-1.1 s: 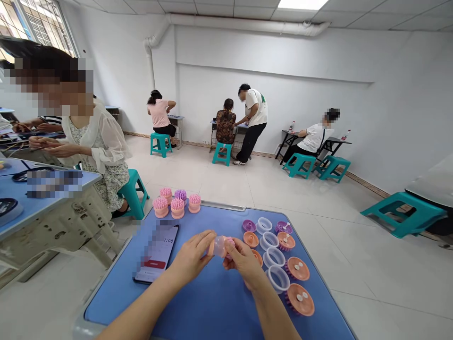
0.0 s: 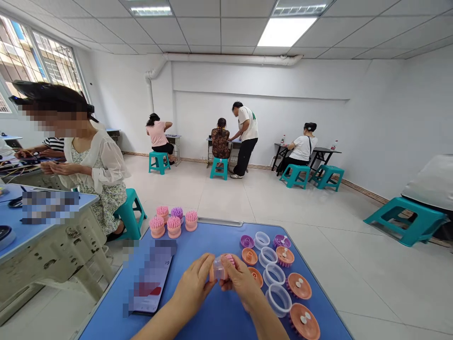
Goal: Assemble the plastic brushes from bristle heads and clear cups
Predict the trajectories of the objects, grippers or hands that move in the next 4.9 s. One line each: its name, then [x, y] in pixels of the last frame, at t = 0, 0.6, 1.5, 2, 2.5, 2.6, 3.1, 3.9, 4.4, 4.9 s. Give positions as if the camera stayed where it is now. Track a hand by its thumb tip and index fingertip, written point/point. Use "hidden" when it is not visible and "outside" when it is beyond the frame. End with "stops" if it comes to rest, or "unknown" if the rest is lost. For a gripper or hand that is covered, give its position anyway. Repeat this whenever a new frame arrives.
pink brush with clear body: [222, 268] [217, 263] [196, 247] [193, 235] [193, 229] stops
clear plastic cup: [278, 300] [278, 300] [278, 300] [278, 300] [278, 300] [278, 300] [278, 300] [278, 296] [280, 301] [217, 245]
pink bristle head: [304, 322] [304, 322] [304, 322] [304, 322] [304, 322] [304, 322] [304, 322] [304, 318] [306, 322] [237, 253]
left hand: [211, 276]/[216, 259] [207, 275]/[209, 255] [200, 255]/[197, 247] [197, 240]/[191, 237] [196, 241]/[189, 233] [199, 247]/[192, 238] [224, 271]/[223, 268] [280, 307]/[272, 285] [278, 309]/[278, 290] [224, 255]/[219, 237]
right hand: [222, 257]/[217, 265] [216, 261]/[219, 253] [215, 268]/[220, 247] [217, 269]/[215, 253] [220, 269]/[214, 258] [220, 268]/[213, 259] outside [300, 333]/[307, 301] [300, 331]/[302, 303] [231, 268]/[235, 241]

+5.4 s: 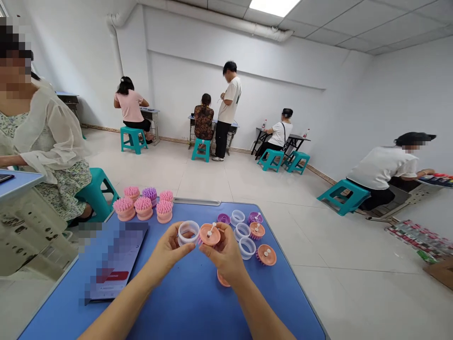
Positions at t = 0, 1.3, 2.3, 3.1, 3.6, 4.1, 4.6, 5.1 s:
left hand: [195, 242]/[192, 225] [191, 238]/[191, 221] [194, 236]/[195, 238] [199, 247]/[195, 231] stops
right hand: [201, 247]/[211, 227] [207, 241]/[212, 222] [202, 246]/[203, 226] [205, 236]/[202, 233] [209, 234]/[204, 230] [207, 238]/[205, 225] [205, 240]/[204, 229] [203, 242]/[201, 233]

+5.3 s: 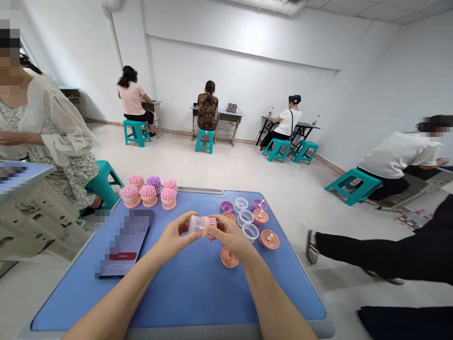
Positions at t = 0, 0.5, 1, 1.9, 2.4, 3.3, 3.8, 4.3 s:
clear plastic cup: [197, 226] [198, 225] [197, 226] [230, 199] [211, 213] [208, 218] stops
pink bristle head: [210, 226] [211, 225] [210, 225] [242, 207] [224, 217] [220, 217] stops
orange round cap: [229, 257] [229, 257] [229, 257] [232, 256] [201, 225] [194, 222] stops
left hand: [202, 232]/[201, 216] [202, 234]/[200, 215] [203, 232]/[200, 215] [232, 266]/[230, 250] [203, 232]/[198, 219] [202, 230]/[197, 213] [202, 232]/[199, 214] [206, 231]/[202, 209]
right hand: [207, 226]/[204, 220] [208, 226]/[204, 220] [207, 221]/[205, 219] [246, 200]/[243, 199] [225, 209]/[220, 208] [221, 214]/[217, 209] [217, 219]/[214, 210] [215, 222]/[214, 208]

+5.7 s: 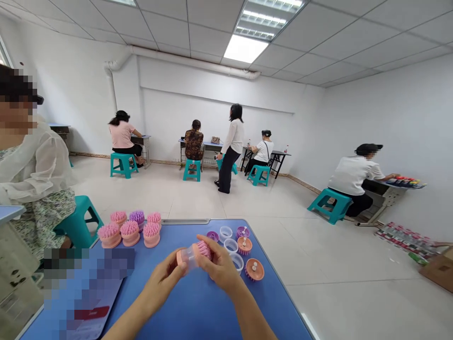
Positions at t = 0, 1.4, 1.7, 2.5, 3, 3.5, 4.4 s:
clear plastic cup: [190, 257] [191, 261] [185, 259] [190, 259] [186, 263] [189, 265] [187, 273]
pink bristle head: [202, 252] [200, 257] [196, 254] [199, 256] [198, 257] [200, 260] [193, 265]
left hand: [188, 262]/[193, 253] [190, 261]/[189, 266] [183, 254]/[186, 264] [189, 264]/[191, 259] [181, 254]/[186, 267] [186, 261]/[186, 267] [188, 283]/[190, 274]
right hand: [198, 256]/[195, 238] [199, 246]/[195, 262] [191, 262]/[193, 240] [198, 252]/[195, 244] [194, 252]/[193, 244] [194, 253]/[194, 256] [185, 269]/[189, 250]

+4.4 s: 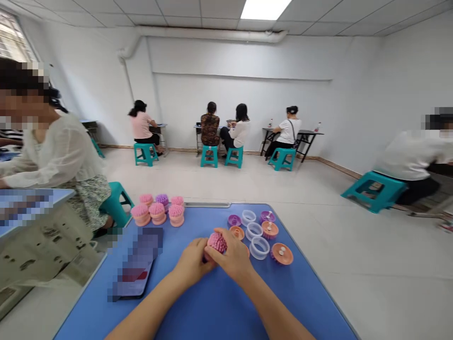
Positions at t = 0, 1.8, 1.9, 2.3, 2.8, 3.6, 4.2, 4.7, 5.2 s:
clear plastic cup: [212, 250] hidden [199, 210] stops
pink bristle head: [217, 244] hidden [198, 203] stops
right hand: [209, 247]/[212, 230] [209, 250]/[202, 245] [210, 248]/[203, 244] [216, 241]/[209, 244] [219, 239]/[215, 238] [288, 256]/[297, 241] [274, 258]/[281, 236] [274, 257]/[278, 236] [267, 263]/[274, 240]

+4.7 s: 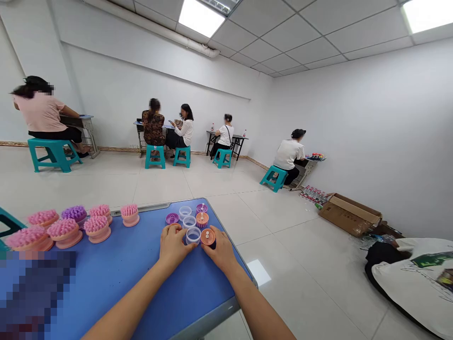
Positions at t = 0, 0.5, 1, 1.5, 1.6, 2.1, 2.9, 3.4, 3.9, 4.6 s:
clear plastic cup: [193, 236] [181, 245] [130, 235] [136, 238] [137, 239] [138, 243] [137, 252] stops
pink bristle head: [208, 237] [199, 243] [155, 231] [163, 231] [163, 232] [160, 238] [154, 248] [155, 246] stops
left hand: [193, 243]/[190, 233] [184, 252]/[184, 238] [137, 242]/[134, 229] [137, 246]/[139, 229] [137, 246]/[138, 229] [139, 247]/[139, 230] [141, 238]/[147, 256] [149, 253]/[148, 240] [147, 253]/[146, 239] [148, 255]/[146, 242]
right hand: [204, 245]/[208, 226] [194, 251]/[200, 230] [147, 245]/[156, 221] [156, 245]/[161, 219] [156, 244]/[164, 219] [155, 250]/[155, 228] [152, 260]/[145, 239] [149, 255]/[149, 240] [150, 249]/[147, 239] [151, 249]/[151, 233]

